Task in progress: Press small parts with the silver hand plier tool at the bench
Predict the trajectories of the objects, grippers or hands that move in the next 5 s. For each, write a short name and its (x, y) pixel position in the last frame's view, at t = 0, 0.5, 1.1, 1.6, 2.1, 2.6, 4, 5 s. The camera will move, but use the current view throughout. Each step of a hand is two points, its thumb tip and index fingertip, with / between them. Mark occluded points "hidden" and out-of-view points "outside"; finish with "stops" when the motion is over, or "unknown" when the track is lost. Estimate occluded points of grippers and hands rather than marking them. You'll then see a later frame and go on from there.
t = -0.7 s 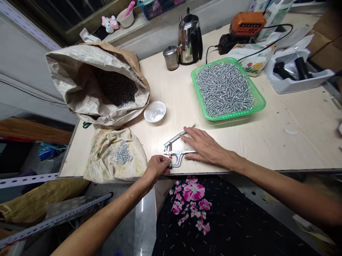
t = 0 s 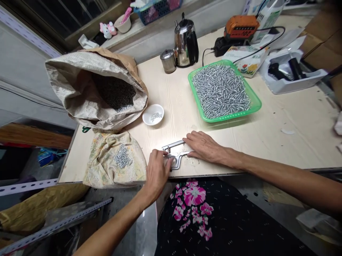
silver hand press pliers: (176, 151) (186, 147) (186, 149) (187, 150) (189, 150) (189, 150) (182, 142) (167, 146)
left hand: (172, 159)/(170, 155) (186, 156)/(186, 138) (189, 155)/(188, 143) (189, 157)/(188, 145) (191, 157)/(188, 141) (191, 157)/(190, 141) (184, 145)/(183, 141) (164, 153)/(160, 159)
right hand: (188, 155)/(187, 146) (195, 157)/(188, 140) (194, 153)/(189, 144) (195, 154)/(189, 143) (195, 156)/(189, 139) (196, 157)/(189, 140) (184, 141)/(187, 141) (174, 151)/(170, 148)

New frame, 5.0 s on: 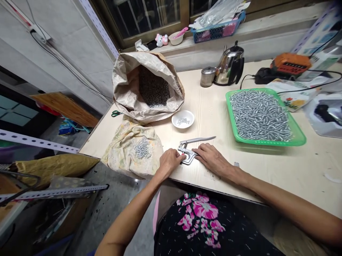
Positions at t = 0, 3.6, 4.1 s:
left hand: (185, 156)/(179, 160) (158, 156)/(159, 159) (173, 153)/(173, 154)

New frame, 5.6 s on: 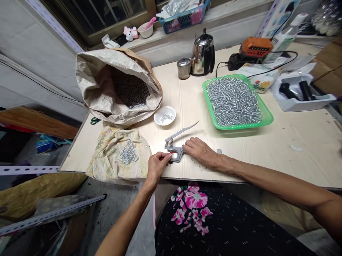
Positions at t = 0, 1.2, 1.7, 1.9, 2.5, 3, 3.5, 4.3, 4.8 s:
silver hand press pliers: (178, 146) (179, 149) (178, 147) (179, 147) (179, 144) (178, 143) (179, 146) (181, 146) (185, 144)
left hand: (173, 155)/(171, 156) (177, 158)/(171, 161) (177, 157)/(170, 160) (177, 156)/(170, 159) (176, 153)/(170, 155) (176, 153)/(171, 155) (176, 154)/(173, 157) (175, 155)/(175, 158) (182, 152)/(181, 143)
right hand: (185, 149)/(187, 153) (185, 150)/(186, 153) (184, 151)/(184, 152) (184, 149)/(185, 152) (188, 147)/(182, 146) (188, 147)/(183, 146) (185, 150)/(184, 148) (188, 151)/(183, 132) (187, 147)/(181, 134)

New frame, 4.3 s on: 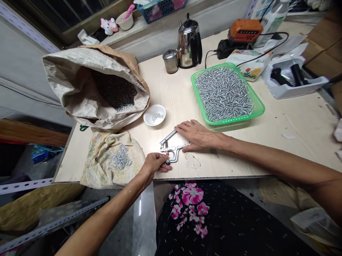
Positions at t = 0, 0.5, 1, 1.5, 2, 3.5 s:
silver hand press pliers: (174, 146) (177, 144) (186, 144) (184, 143) (175, 148) (175, 144)
left hand: (168, 156)/(169, 159) (174, 153)/(172, 144) (184, 150)/(185, 133) (185, 145)/(185, 146) (160, 145)/(159, 143) (165, 157)/(161, 163)
right hand: (181, 150)/(174, 132) (180, 147)/(172, 134) (192, 150)/(186, 135) (188, 142)/(191, 144) (187, 148)/(183, 133) (185, 146)/(183, 147)

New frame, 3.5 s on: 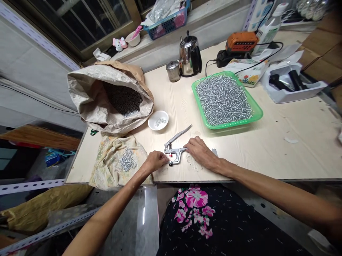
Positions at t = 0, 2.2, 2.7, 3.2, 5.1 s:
left hand: (168, 160)/(164, 165) (147, 167)/(150, 166) (145, 168)/(148, 165) (146, 168)/(149, 164) (143, 171)/(148, 165)

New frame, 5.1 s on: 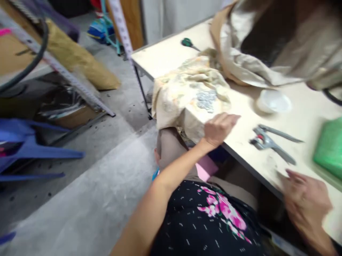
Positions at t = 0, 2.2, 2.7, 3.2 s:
right hand: (300, 180)/(282, 173) (302, 190)/(288, 178) outside outside

